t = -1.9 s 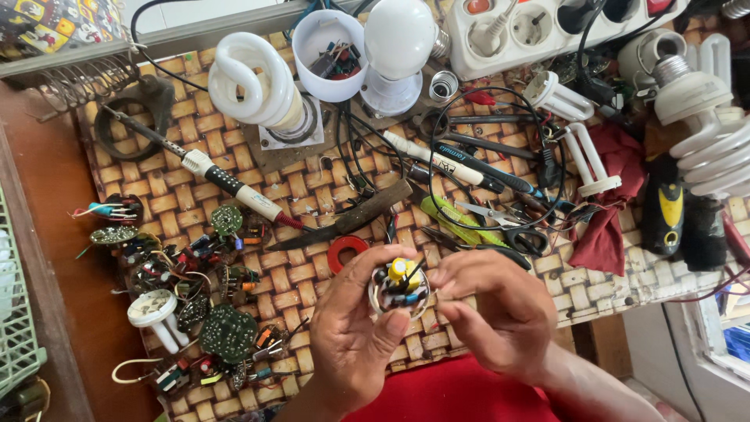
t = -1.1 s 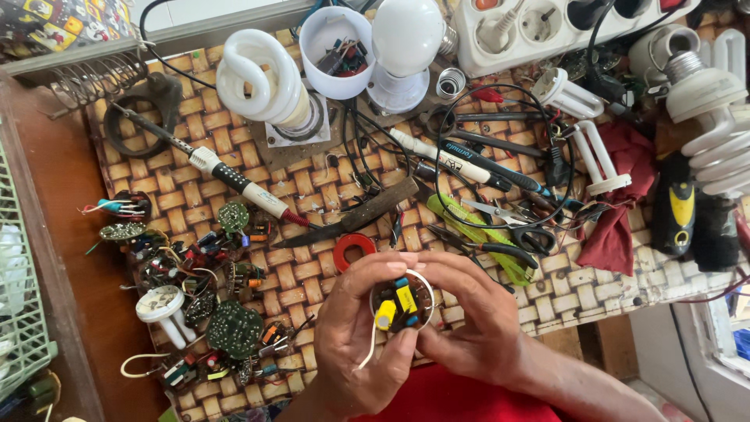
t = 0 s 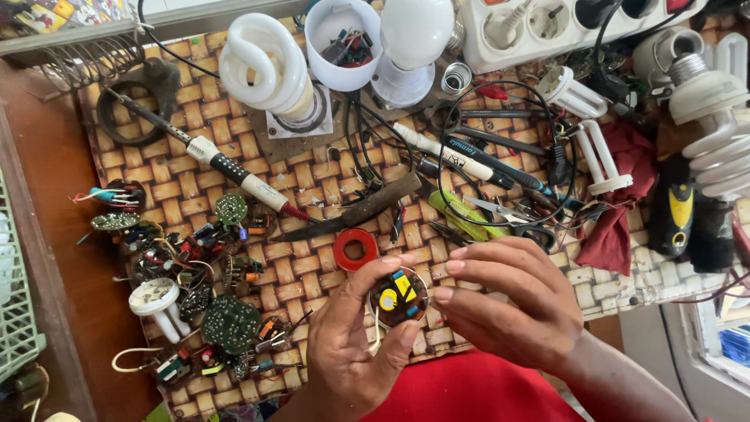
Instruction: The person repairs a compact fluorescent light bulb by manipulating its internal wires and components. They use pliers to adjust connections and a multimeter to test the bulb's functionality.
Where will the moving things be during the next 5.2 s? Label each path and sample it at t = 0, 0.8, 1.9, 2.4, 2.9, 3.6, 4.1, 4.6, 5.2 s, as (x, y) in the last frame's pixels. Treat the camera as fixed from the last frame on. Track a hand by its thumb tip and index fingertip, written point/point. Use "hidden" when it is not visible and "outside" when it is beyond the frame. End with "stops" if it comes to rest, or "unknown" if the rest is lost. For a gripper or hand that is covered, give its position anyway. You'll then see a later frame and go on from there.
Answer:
left hand: (411, 327)/(396, 264) (406, 325)/(395, 266) (403, 313)/(397, 260) (393, 309)/(405, 264) (411, 323)/(398, 265) (401, 312)/(391, 257) (412, 322)/(397, 265) (392, 327)/(396, 272) (410, 327)/(411, 279)
right hand: (439, 313)/(440, 296) (427, 316)/(438, 291) (431, 288)/(434, 304) (431, 307)/(434, 292) (427, 302)/(434, 293) (431, 310)/(425, 293) (428, 302)/(435, 293) (442, 298)/(430, 286) (437, 304)/(439, 305)

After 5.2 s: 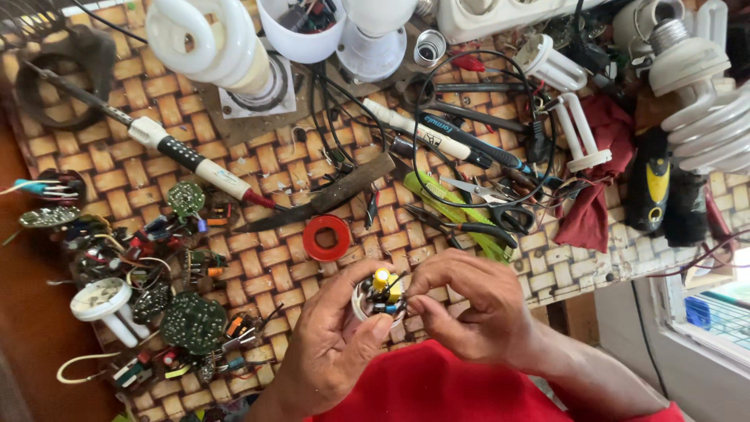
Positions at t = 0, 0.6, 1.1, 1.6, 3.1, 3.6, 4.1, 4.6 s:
compact fluorescent bulb with exposed circuit board: (381, 298) (373, 299) (365, 301) (361, 303) (361, 298) (360, 303) (358, 310) (356, 303)
black-handled needle-nose pliers: (455, 231) (457, 233) (459, 271) (442, 282) (448, 284) (442, 284) (437, 280) (433, 281)
left hand: (384, 321)/(386, 269) (380, 318)/(383, 269) (350, 305)/(373, 263) (346, 302)/(379, 265) (354, 300)/(357, 251) (353, 297)/(370, 255) (350, 294)/(381, 279) (343, 292)/(367, 277)
right hand: (412, 296)/(415, 296) (447, 244)/(464, 235) (449, 283)/(476, 275) (435, 296)/(452, 287) (441, 294)/(469, 287) (433, 296)/(458, 282) (429, 295)/(456, 284) (429, 290)/(461, 290)

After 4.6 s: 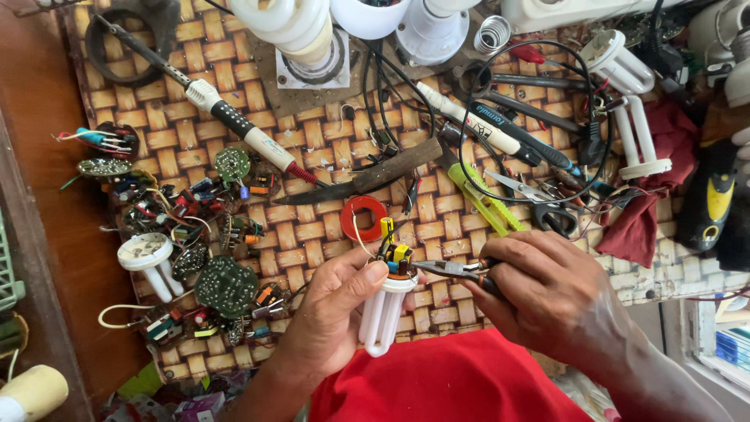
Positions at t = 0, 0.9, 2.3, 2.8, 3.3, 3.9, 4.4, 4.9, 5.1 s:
compact fluorescent bulb with exposed circuit board: (389, 287) (353, 265) (370, 275) (371, 273) (378, 286) (400, 260) (400, 247) (459, 234) (490, 242)
black-handled needle-nose pliers: (473, 273) (471, 273) (457, 280) (469, 270) (458, 236) stops
black power cord with red alligator clips: (534, 120) (534, 120) (534, 120) (534, 120) (534, 120) (534, 120) (534, 120) (534, 133) (544, 142)
left hand: (379, 273)/(401, 263) (334, 267)/(359, 231) (361, 285)/(377, 237) (359, 283)/(374, 233) (348, 278)/(381, 265) (376, 274)/(390, 216) (434, 275)/(397, 202) (494, 262)/(465, 190) (525, 279)/(507, 207)
right hand: (468, 282)/(500, 286) (459, 287)/(483, 284) (442, 294)/(457, 296) (455, 282)/(467, 286) (450, 259)/(466, 249) (423, 279)/(431, 263) (474, 258)/(482, 250) (588, 212)/(590, 195) (597, 220)/(598, 209)

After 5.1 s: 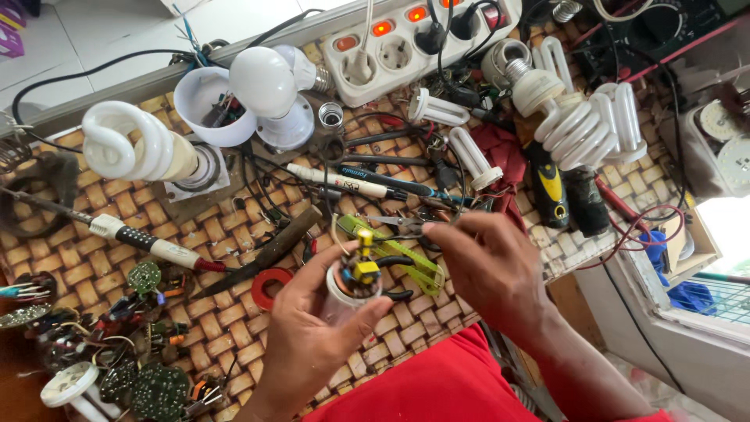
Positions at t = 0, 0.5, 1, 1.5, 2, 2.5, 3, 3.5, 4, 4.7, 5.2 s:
compact fluorescent bulb with exposed circuit board: (353, 281) (375, 305) (326, 320) (326, 323) (332, 323) (336, 326) (337, 325) (335, 325) (335, 324) (332, 330) (337, 323)
black power cord with red alligator clips: (396, 183) (399, 203) (490, 174) (412, 268) (411, 283) (413, 272) (412, 275) (411, 274) (409, 276) (418, 269) (411, 260)
left hand: (386, 304)/(362, 248) (408, 331)/(392, 275) (359, 335)/(340, 283) (365, 344)/(329, 279) (368, 343)/(342, 276) (371, 351)/(346, 282) (373, 352)/(350, 282) (371, 349)/(348, 283) (373, 348)/(349, 282) (369, 350)/(347, 288) (374, 346)/(345, 283)
right hand: (439, 235)/(431, 229) (465, 238)/(464, 217) (495, 141)/(480, 108) (399, 273)/(393, 261) (405, 286)/(403, 272) (401, 266)/(397, 260) (399, 276)/(394, 269) (398, 276)/(393, 269) (397, 281)/(392, 274) (405, 260)/(391, 256) (383, 260)/(370, 232)

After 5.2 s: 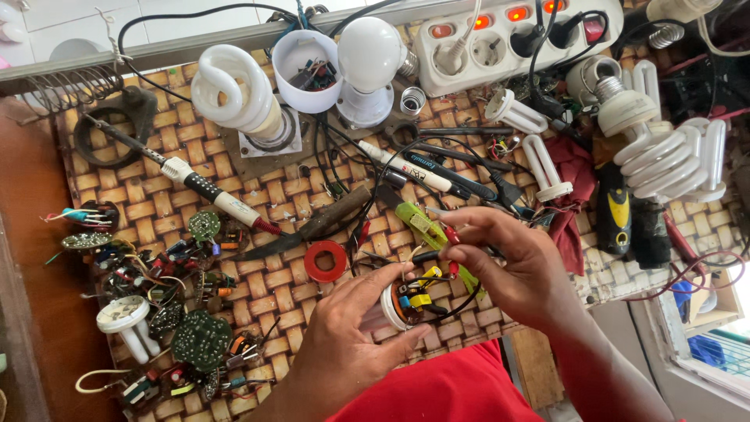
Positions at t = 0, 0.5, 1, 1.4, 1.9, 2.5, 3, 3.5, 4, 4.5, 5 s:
compact fluorescent bulb with exposed circuit board: (396, 305) (400, 310) (402, 309) (401, 308) (401, 307) (401, 306) (400, 306) (391, 302) (360, 291) (358, 261) (367, 237)
black power cord with red alligator clips: (469, 258) (463, 262) (464, 261) (464, 260) (463, 259) (462, 260) (461, 259) (455, 254) (444, 227) (450, 198) (452, 119)
left hand: (429, 334)/(411, 267) (429, 339)/(412, 269) (431, 338)/(415, 271) (430, 338)/(415, 268) (430, 336)/(413, 270) (429, 334)/(413, 269) (428, 333)/(413, 270) (420, 332)/(402, 262) (399, 315)/(373, 256) (391, 283)/(372, 231) (401, 266)/(379, 208)
right hand: (451, 251)/(443, 221) (449, 258)/(433, 241) (450, 258)/(435, 243) (448, 256)/(437, 243) (445, 257)/(433, 246) (445, 255)/(433, 246) (444, 254)/(432, 245) (444, 256)/(425, 221) (493, 180)/(504, 172) (504, 176)/(511, 163) (551, 108)/(550, 93)

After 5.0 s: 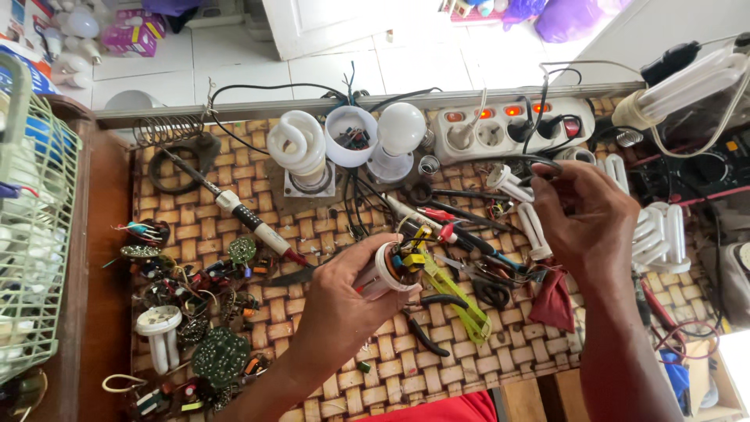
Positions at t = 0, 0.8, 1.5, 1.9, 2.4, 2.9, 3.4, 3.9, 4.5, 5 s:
compact fluorescent bulb with exposed circuit board: (390, 267) (402, 254) (393, 252) (393, 252) (393, 252) (394, 253) (397, 255) (395, 259) (393, 259) (401, 261)
black power cord with red alligator clips: (463, 182) (456, 103) (435, 92) (435, 96) (431, 101) (429, 100) (427, 105) (429, 105) (426, 109) (422, 117)
left hand: (416, 294)/(402, 244) (430, 270)/(415, 232) (415, 269)/(406, 245) (417, 267)/(404, 246) (417, 267)/(400, 231) (416, 269)/(398, 230) (407, 273)/(399, 231) (423, 278)/(401, 236) (420, 274)/(398, 236) (427, 281)/(403, 234)
right hand: (540, 180)/(539, 169) (537, 113)/(541, 103) (500, 119)/(513, 124) (499, 121)/(508, 125) (495, 128)/(499, 125) (494, 127)/(501, 129) (492, 131)/(493, 126) (495, 130)/(496, 127) (496, 128)/(500, 128) (492, 129)/(493, 127)

